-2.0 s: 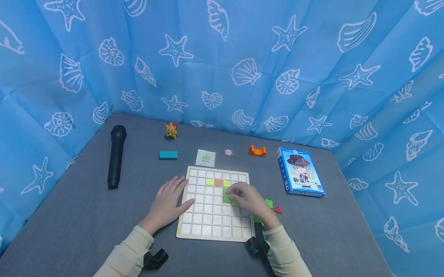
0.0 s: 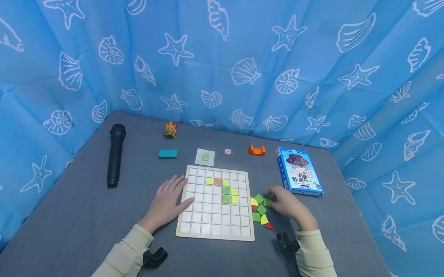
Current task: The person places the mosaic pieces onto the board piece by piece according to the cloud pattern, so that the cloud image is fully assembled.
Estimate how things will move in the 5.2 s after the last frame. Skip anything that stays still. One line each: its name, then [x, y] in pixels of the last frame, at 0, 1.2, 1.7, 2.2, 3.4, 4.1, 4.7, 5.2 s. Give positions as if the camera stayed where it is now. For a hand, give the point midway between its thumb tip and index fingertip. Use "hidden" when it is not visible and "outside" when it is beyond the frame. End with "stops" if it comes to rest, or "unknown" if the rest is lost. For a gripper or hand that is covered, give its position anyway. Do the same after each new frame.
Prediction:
green square tile: [268, 202] [253, 198] [234, 191] [223, 189] [217, 189] stops
right hand: [270, 201] [258, 193] [240, 188] [229, 187] [223, 190] [226, 188] [260, 189] [263, 198]

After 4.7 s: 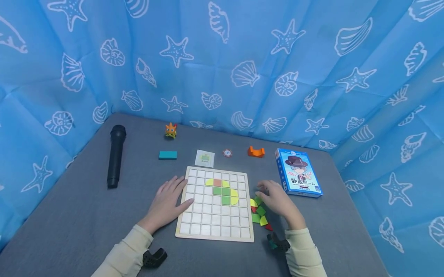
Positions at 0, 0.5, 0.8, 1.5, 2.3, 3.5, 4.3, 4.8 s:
green square tile: [258, 201] [258, 199] [257, 199] [258, 189] [228, 184] [208, 189] stops
right hand: [259, 190] [262, 199] [262, 200] [264, 186] [234, 183] [215, 187] [223, 187] [261, 201]

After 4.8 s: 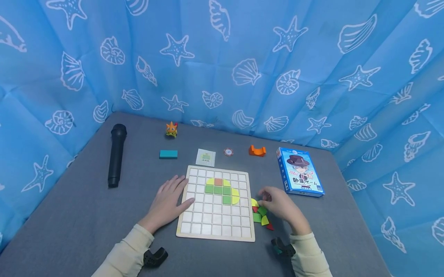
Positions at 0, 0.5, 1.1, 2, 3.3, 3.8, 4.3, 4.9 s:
green square tile: [262, 210] [263, 208] [263, 203] [222, 196] [217, 198] stops
right hand: [262, 200] [265, 206] [266, 201] [228, 193] [224, 196] [261, 201] [260, 218] [261, 210]

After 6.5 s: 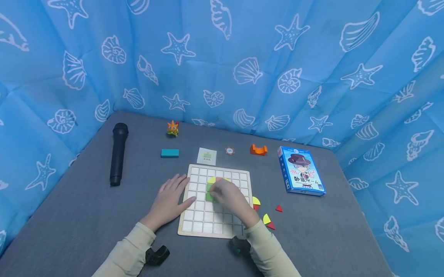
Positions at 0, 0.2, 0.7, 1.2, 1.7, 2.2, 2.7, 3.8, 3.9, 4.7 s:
yellow quarter-circle tile: [256, 201] [256, 201] [256, 201] [256, 200] [255, 200] [255, 200] [263, 197] [235, 188] [228, 187] [202, 188]
right hand: [214, 193] [214, 194] [216, 194] [252, 194] [260, 200] [259, 201] [266, 197] [239, 189] [233, 188] [208, 188]

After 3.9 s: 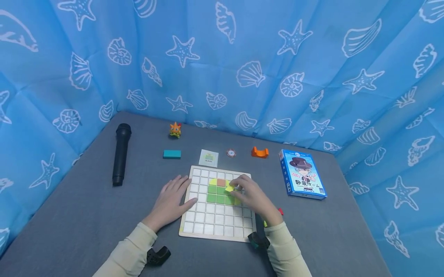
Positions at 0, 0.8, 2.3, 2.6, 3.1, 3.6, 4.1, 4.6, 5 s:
yellow quarter-circle tile: [230, 189] [204, 189] stops
yellow quarter-circle tile: [265, 224] [265, 224] [265, 224] [265, 224] [266, 219] [261, 218] [255, 210] [226, 199] [205, 198]
right hand: [234, 190] [210, 190] [232, 192] [265, 210] [268, 222] [263, 220] [258, 214] [228, 203] [210, 201]

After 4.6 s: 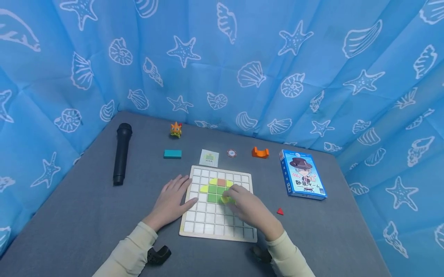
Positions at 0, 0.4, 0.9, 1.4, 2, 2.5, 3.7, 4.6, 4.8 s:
yellow quarter-circle tile: [226, 199] [205, 198] stops
small red triangle tile: [257, 210] [257, 210] [257, 210] [257, 210] [257, 210] [257, 210] [258, 206] [218, 208] [212, 209]
right hand: [228, 203] [210, 201] [208, 198] [206, 197] [208, 199] [252, 199] [261, 210] [223, 212] [217, 211]

